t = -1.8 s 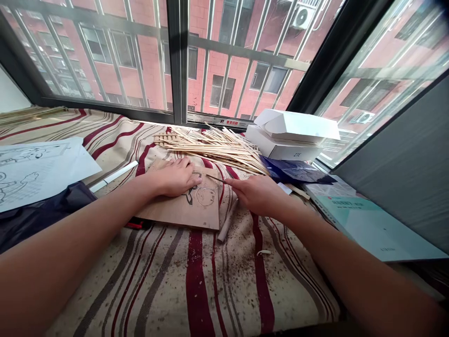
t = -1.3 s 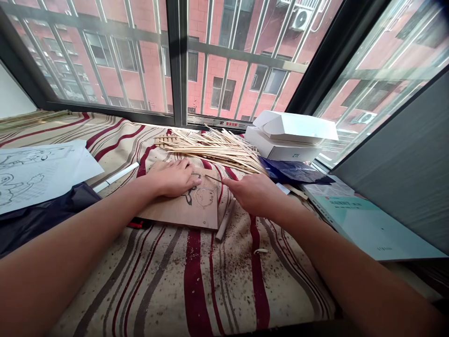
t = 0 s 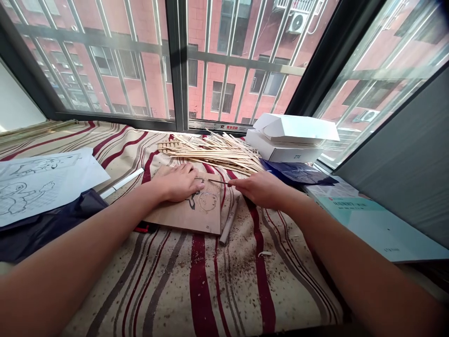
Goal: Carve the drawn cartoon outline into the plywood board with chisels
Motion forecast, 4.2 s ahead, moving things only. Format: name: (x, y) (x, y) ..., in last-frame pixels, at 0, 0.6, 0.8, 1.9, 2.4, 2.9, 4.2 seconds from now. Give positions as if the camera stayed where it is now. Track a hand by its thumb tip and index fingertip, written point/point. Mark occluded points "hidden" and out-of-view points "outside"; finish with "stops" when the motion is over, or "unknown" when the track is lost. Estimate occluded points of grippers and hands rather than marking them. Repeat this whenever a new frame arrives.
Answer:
right hand: (233, 187)/(225, 184) (235, 186)/(227, 183) (237, 187)/(228, 183) (236, 193)/(230, 190) (235, 196)/(229, 192) (236, 196)/(228, 192) (237, 200)/(232, 202)

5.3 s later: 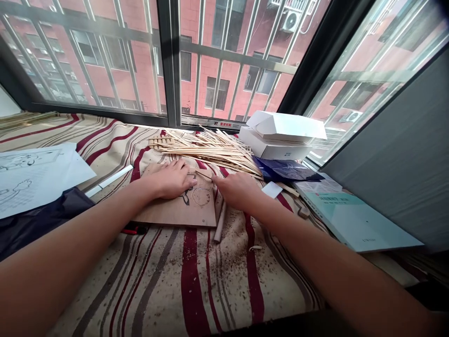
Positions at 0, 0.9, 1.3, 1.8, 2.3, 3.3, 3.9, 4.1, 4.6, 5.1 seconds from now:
thin-bladed carving chisel: (212, 179) (219, 182) (223, 180) (225, 179) (217, 177) (222, 182) (226, 182) (223, 183) (228, 181) (222, 183)
left hand: (196, 180)/(189, 172) (196, 179)/(187, 172) (195, 180)/(187, 172) (195, 180)/(188, 172) (195, 178)/(186, 170) (195, 179)/(187, 171) (195, 178)/(187, 170) (194, 178)/(187, 172) (182, 161)/(178, 164) (178, 167)/(179, 168)
right hand: (227, 188)/(219, 183) (224, 187)/(222, 182) (226, 184)/(227, 187) (228, 182)/(232, 188) (229, 182)/(227, 184) (229, 186)/(232, 190) (230, 185)/(232, 190) (229, 187)/(232, 192) (231, 184)/(226, 183) (230, 188)/(219, 183)

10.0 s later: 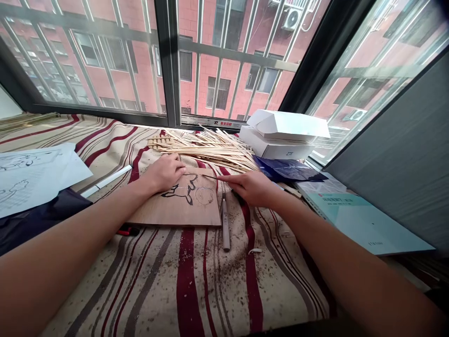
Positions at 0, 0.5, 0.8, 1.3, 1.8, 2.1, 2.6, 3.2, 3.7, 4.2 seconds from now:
left hand: (184, 168)/(185, 170) (184, 170)/(184, 172) (191, 174)/(187, 174) (195, 177)/(192, 174) stops
right hand: (228, 184)/(215, 177) (228, 182)/(221, 170) (228, 179)/(235, 188) (229, 180)/(232, 185) (232, 183)/(234, 185) (227, 181)/(229, 186) (231, 180)/(233, 183) (227, 182)/(231, 188) (228, 180)/(230, 183) (226, 179)/(229, 182)

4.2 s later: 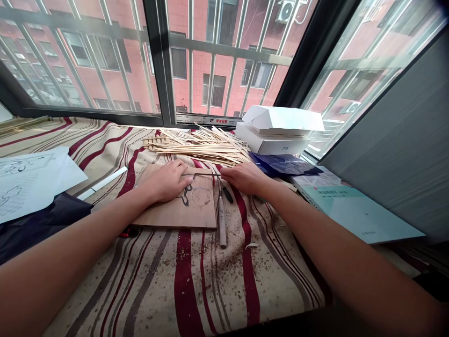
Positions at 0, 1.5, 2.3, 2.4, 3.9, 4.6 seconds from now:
plywood board with cartoon outline: (177, 200) (180, 199) (175, 199) (174, 199) (177, 214) (175, 217)
thin-bladed carving chisel: (217, 175) (224, 186) hidden hidden hidden hidden
chisel with pale wooden handle: (222, 222) (222, 222) (222, 222) (222, 222) (210, 172) (218, 173)
left hand: (192, 177)/(189, 172) (192, 176)/(187, 172) (191, 178)/(186, 170) (192, 180)/(188, 172) (199, 189)/(198, 187) (199, 188)/(201, 185)
right hand: (223, 176)/(226, 180) (234, 193)/(230, 198) (235, 172)/(239, 178) (235, 175)/(239, 180) (194, 144)/(211, 163) (208, 145)/(223, 162)

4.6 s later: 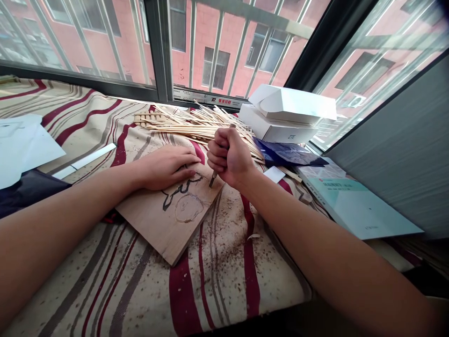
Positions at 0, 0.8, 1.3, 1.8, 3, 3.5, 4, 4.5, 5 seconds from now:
chisel with pale wooden handle: (222, 156) (250, 142) (221, 158) (219, 159) (212, 178) (214, 178) (212, 177) (224, 157) (218, 162)
right hand: (211, 123)/(227, 145) (239, 108)/(251, 142) (202, 102)/(223, 144) (199, 118)/(222, 149) unknown

